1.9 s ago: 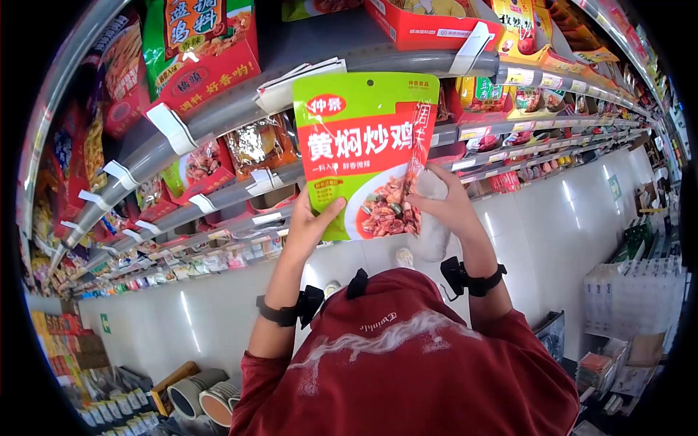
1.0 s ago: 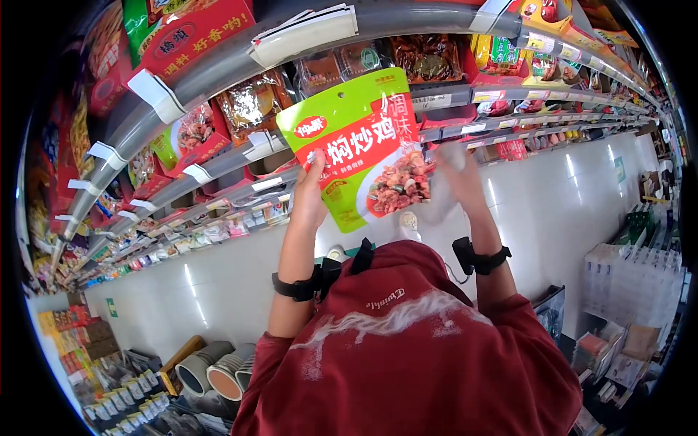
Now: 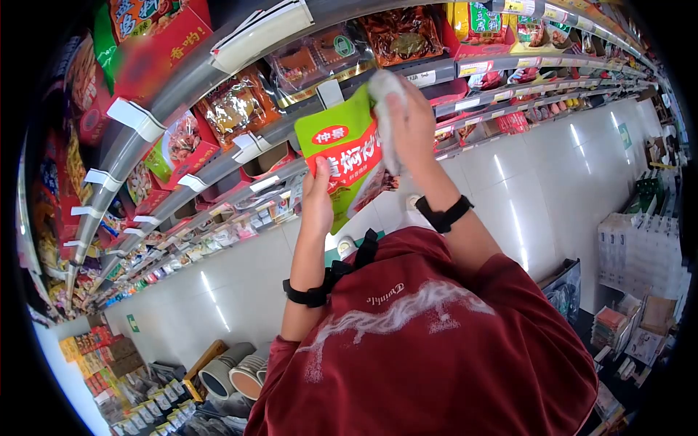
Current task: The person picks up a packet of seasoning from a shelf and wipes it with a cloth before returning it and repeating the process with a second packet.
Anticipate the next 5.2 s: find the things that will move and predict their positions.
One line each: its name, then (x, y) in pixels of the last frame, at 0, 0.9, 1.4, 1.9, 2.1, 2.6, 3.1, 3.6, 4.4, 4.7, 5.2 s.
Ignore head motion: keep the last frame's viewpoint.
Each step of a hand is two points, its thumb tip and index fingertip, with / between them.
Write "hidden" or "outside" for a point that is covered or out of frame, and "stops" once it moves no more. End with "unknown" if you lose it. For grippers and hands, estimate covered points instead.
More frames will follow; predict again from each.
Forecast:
green and red seasoning packet: (349, 156) (344, 141) (331, 120) (344, 112) (348, 109) (331, 95) (319, 112) (343, 121) (344, 118) (323, 112) (313, 98)
light grey cloth: (386, 114) (401, 130) (393, 139) (457, 107) (426, 76) (343, 156) (387, 148) (408, 136) (410, 147) (438, 124) (333, 182)
left hand: (315, 153)/(334, 147) (301, 146)/(313, 136) (304, 134)/(312, 129) (314, 127)/(328, 124) (321, 124)/(339, 119) (289, 118)/(318, 108) (277, 130)/(306, 115) (292, 131)/(322, 121) (325, 144)/(331, 139) (311, 141)/(319, 136) (288, 137)/(320, 128)
right hand: (389, 95)/(395, 87) (399, 90)/(405, 86) (389, 112)/(397, 100) (452, 87)/(467, 80) (417, 75)/(442, 50) (353, 171)/(340, 157) (399, 160)/(390, 151) (404, 103)/(404, 93) (403, 131)/(413, 119) (429, 122)/(445, 105) (353, 191)/(330, 167)

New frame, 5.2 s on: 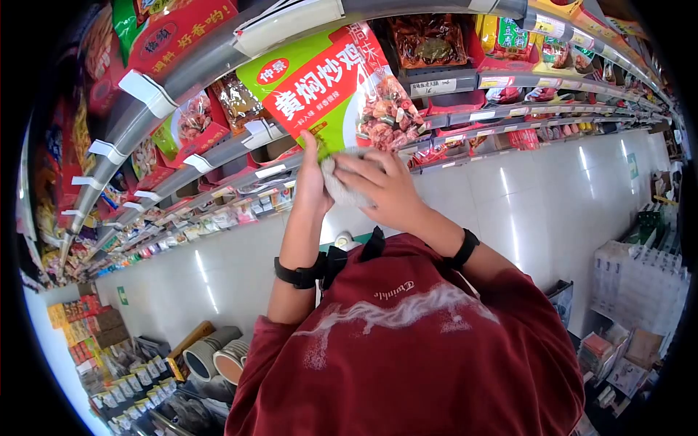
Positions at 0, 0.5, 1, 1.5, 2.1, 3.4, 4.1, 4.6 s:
green and red seasoning packet: (333, 93) (339, 106) (339, 110) (329, 96) (319, 99) (300, 118) (341, 130) (402, 133)
light grey cloth: (344, 180) (382, 177) (465, 122) (346, 194) (346, 187) (412, 174) (402, 161) (444, 137)
left hand: (302, 129)/(336, 123) (338, 142)/(343, 132) (336, 142)/(339, 133) (308, 128)/(325, 121) (308, 136)/(325, 127) (271, 143)/(299, 127) (312, 143)/(345, 145) (371, 151)/(382, 160)
right hand: (362, 191)/(342, 164) (394, 188)/(375, 176) (462, 131)/(471, 97) (368, 208)/(346, 176) (363, 196)/(341, 165) (414, 180)/(410, 147) (400, 171)/(407, 140) (457, 125)/(461, 106)

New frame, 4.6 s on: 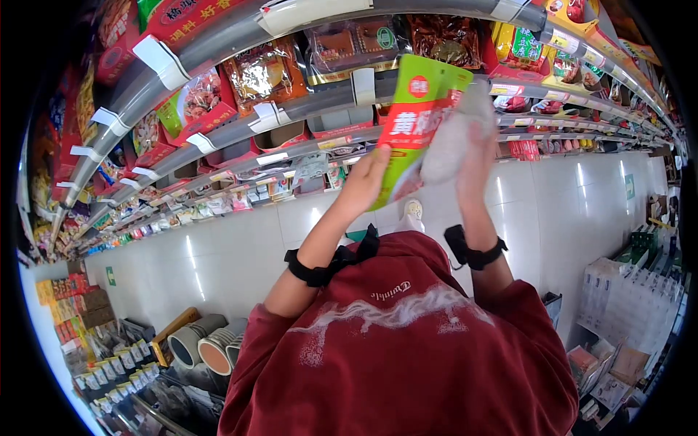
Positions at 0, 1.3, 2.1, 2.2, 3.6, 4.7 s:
green and red seasoning packet: (414, 129) (386, 120) (215, 141) (188, 142) hidden hidden
light grey cloth: (456, 136) (437, 143) (454, 191) (462, 197) (455, 221) (464, 193)
left hand: (384, 142)/(391, 154) (330, 127)/(355, 127) (185, 168)/(206, 153) (161, 162)/(178, 151) (157, 99)/(145, 96) outside
right hand: (470, 125)/(475, 108) (431, 142)/(452, 115) (453, 191)/(456, 165) (465, 194)/(469, 168) (460, 216)/(469, 192) (461, 191)/(467, 165)

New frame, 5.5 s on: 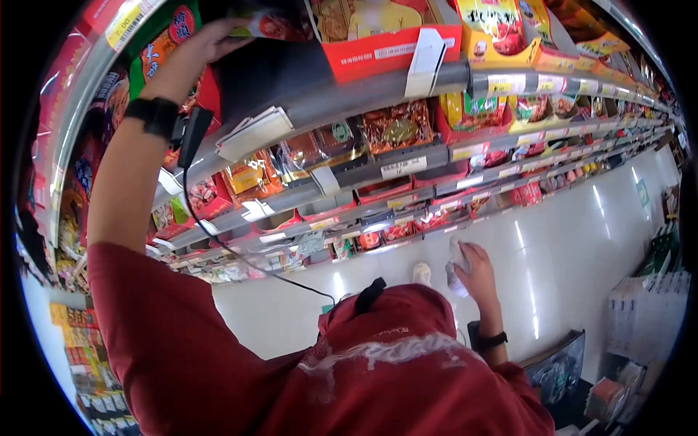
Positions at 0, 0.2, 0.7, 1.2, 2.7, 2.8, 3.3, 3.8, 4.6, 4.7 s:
green and red seasoning packet: (270, 25) (263, 26) (227, 93) (342, 210) (322, 193) (321, 195) (317, 215) (325, 218) (311, 201) (310, 207)
light grey cloth: (457, 268) (452, 270) (429, 260) (389, 263) (306, 236) (309, 235) (344, 233) (402, 221) (310, 234) (325, 242)
left hand: (252, 15)/(249, 16) (226, 19)/(229, 20) (185, 114)/(184, 94) (313, 259)/(305, 235) (293, 223)/(312, 218) (293, 225)/(311, 218) (293, 222)/(311, 218) (286, 218)/(308, 218) (284, 221)/(307, 213) (283, 218)/(309, 212)
right hand: (458, 265)/(463, 241) (452, 268)/(458, 243) (429, 261)/(434, 237) (383, 239)/(400, 209) (299, 257)/(317, 222) (302, 254)/(312, 226) (341, 239)/(345, 220) (403, 212)/(410, 207) (313, 259)/(299, 238) (323, 264)/(307, 247)

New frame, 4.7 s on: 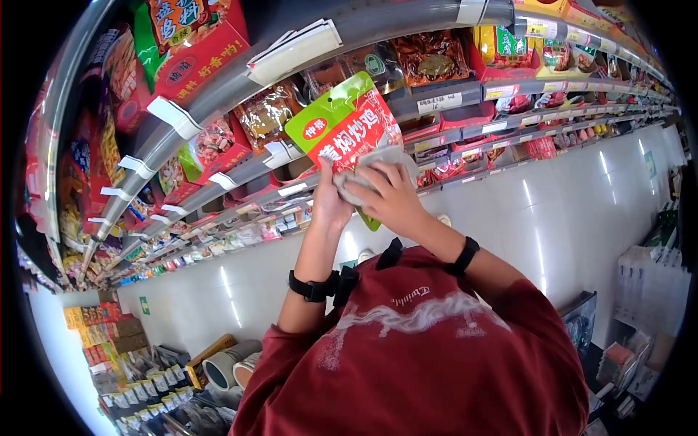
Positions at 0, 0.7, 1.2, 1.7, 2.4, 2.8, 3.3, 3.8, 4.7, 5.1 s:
green and red seasoning packet: (349, 140) (361, 143) (363, 146) (372, 156) (359, 158) (353, 189) (352, 173) (359, 170) (361, 142) (323, 143)
light grey cloth: (371, 174) (435, 160) (382, 141) (420, 155) (425, 128) (336, 152) (415, 151) (415, 175) (412, 179) (381, 201)
left hand: (319, 152)/(347, 145) (324, 147)/(352, 142) (349, 154)/(362, 150) (337, 157)/(352, 157) (320, 154)/(338, 152) (335, 169)/(348, 167) (308, 163)/(322, 161) (311, 158)/(322, 156) (324, 170)/(334, 178) (288, 170)/(303, 169)
right hand: (366, 201)/(351, 180) (442, 169)/(441, 145) (378, 157)/(387, 119) (423, 122)/(424, 115) (426, 111)/(440, 102) (332, 163)/(337, 132) (415, 126)/(413, 121) (400, 149)/(406, 138) (406, 136)/(403, 134) (370, 196)/(378, 164)

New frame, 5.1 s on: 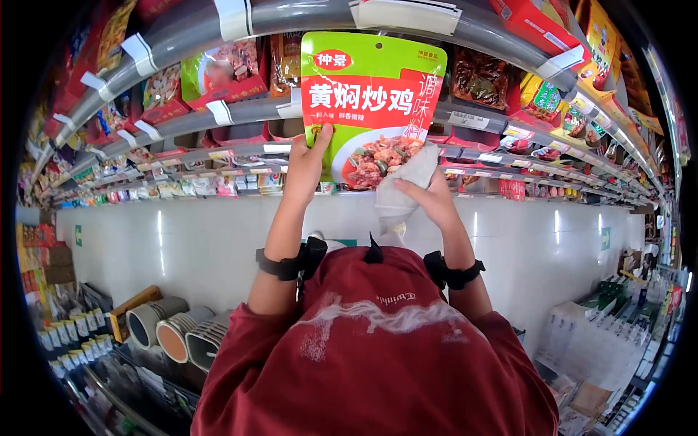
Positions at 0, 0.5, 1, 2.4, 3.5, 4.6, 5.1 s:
green and red seasoning packet: (371, 111) (308, 120) (320, 117) (296, 129) (368, 108) (347, 128) (272, 168)
light grey cloth: (404, 190) (424, 182) (311, 128) (359, 167) (351, 184) (357, 176) (363, 166)
left hand: (326, 122)/(336, 129) (277, 138)/(294, 138) (293, 144)/(318, 141) (288, 150)/(293, 140) (326, 150)/(351, 153) (309, 150)/(329, 160) (239, 190)/(255, 191)
right hand: (398, 181)/(409, 153) (412, 183)/(431, 155) (327, 159)/(315, 126) (372, 182)/(348, 163) (352, 187)/(354, 154) (361, 188)/(370, 153) (371, 178)/(368, 151)

